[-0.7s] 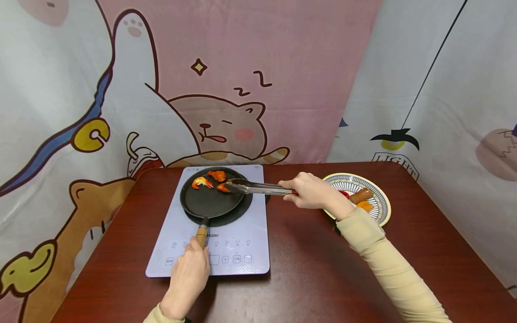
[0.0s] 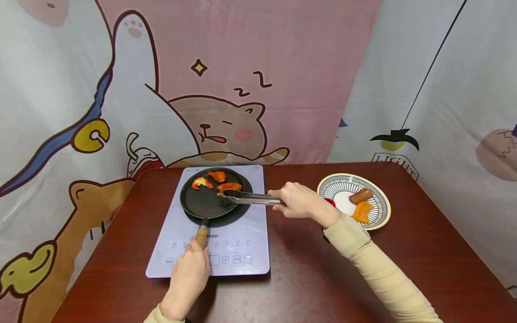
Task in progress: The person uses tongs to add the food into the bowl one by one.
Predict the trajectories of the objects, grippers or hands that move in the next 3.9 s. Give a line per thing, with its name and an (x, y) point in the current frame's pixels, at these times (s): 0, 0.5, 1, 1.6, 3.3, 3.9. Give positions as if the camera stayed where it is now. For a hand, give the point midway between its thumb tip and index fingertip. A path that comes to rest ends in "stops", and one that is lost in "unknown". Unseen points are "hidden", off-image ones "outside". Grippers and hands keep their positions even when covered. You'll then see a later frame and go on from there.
metal tongs with red handle: (265, 199) (263, 192) (285, 190) (329, 190) (414, 196) (414, 195)
right hand: (274, 204) (279, 200) (297, 196) (342, 197) (435, 201) (433, 197)

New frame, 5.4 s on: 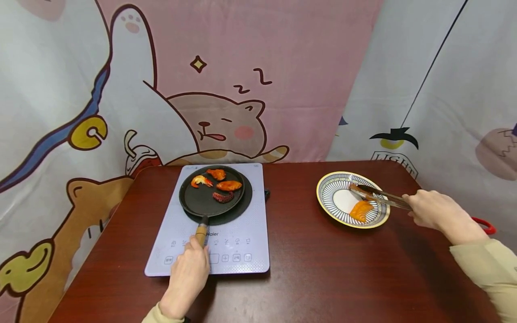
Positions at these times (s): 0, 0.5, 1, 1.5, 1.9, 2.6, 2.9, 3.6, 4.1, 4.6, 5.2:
metal tongs with red handle: (394, 200) (395, 197) (394, 196) (393, 192) (383, 188) (359, 181) (343, 178) (303, 178) (275, 178) (253, 184) (233, 193)
brown rectangular meat piece: (361, 191) (361, 186) (360, 186) (358, 182) (345, 177) (320, 171) (305, 169) (267, 170) (240, 172) (217, 181) (198, 192)
right hand: (414, 212) (415, 207) (414, 207) (413, 200) (400, 196) (371, 185) (356, 181) (318, 182) (290, 182) (270, 185) (246, 191)

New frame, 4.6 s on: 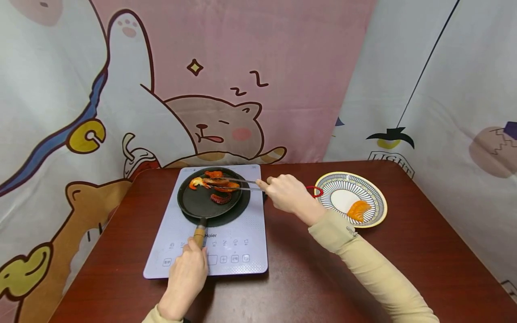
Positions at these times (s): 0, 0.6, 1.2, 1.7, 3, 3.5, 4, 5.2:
metal tongs with red handle: (250, 185) (230, 194) (226, 195) (227, 197) (257, 192) (298, 188) (335, 185) (391, 196)
brown rectangular meat piece: (215, 182) (196, 193) stops
right hand: (267, 186) (244, 192) (237, 192) (238, 198) (276, 198) (312, 193) (348, 190) (411, 198)

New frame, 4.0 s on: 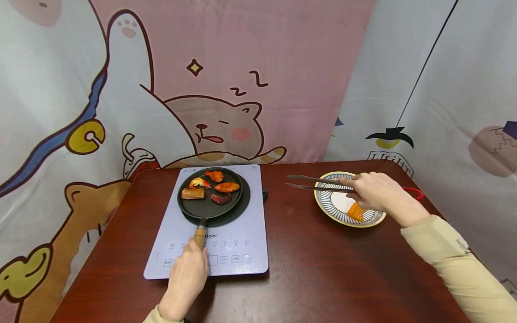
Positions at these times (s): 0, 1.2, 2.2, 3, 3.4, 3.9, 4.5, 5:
metal tongs with red handle: (335, 185) (391, 196) (404, 200) (397, 203) (395, 205) (394, 207) (395, 203) (390, 197)
orange salmon slice: (357, 212) (357, 212) (357, 212) (350, 206) (349, 207) (346, 210) (345, 204) (338, 196)
right hand: (348, 190) (411, 197) (428, 198) (414, 210) (412, 211) (410, 212) (412, 207) (406, 202)

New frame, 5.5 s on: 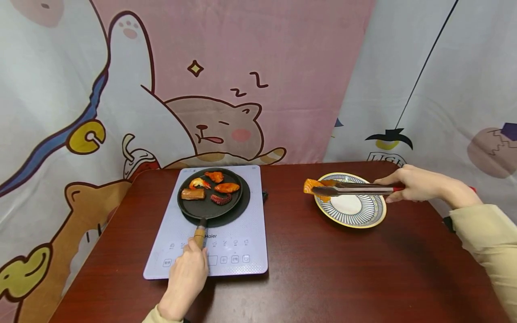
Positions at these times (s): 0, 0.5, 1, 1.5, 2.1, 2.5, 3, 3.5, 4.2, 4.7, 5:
metal tongs with red handle: (368, 188) (333, 180) (296, 180) (268, 189) (247, 197) (245, 199) (246, 200) (243, 194) (252, 184) (279, 172) (300, 172)
orange salmon slice: (317, 188) (281, 182) (245, 186) (222, 194) (203, 202) (202, 204) (205, 205) stops
right hand: (383, 194) (346, 184) (307, 182) (279, 194) (261, 203) (257, 201) (257, 201) (256, 198) (264, 191) (288, 181) (310, 182)

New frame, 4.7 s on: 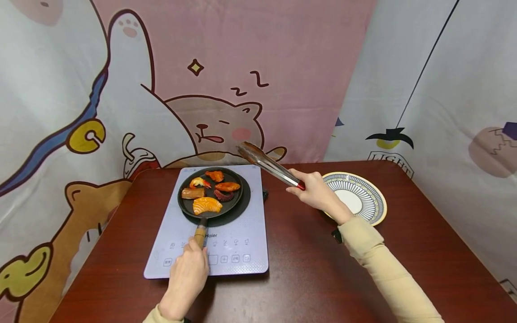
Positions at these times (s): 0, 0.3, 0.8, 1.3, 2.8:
metal tongs with red handle: (279, 171) (301, 172) (331, 180) (353, 195) (361, 209)
right hand: (288, 181) (311, 181) (339, 195) (362, 209) (375, 226)

